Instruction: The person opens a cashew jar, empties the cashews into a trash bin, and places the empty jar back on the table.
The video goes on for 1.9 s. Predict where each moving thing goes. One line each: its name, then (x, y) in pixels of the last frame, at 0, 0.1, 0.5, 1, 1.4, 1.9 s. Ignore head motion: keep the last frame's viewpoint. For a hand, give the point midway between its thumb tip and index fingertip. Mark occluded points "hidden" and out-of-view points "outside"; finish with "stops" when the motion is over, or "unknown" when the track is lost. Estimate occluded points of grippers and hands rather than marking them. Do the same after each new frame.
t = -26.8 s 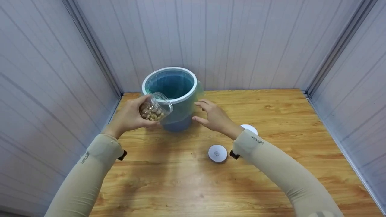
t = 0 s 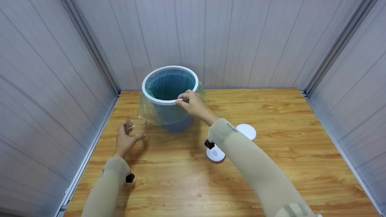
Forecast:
clear plastic jar without lid: (136, 128) (136, 128) (137, 131) (138, 134) stops

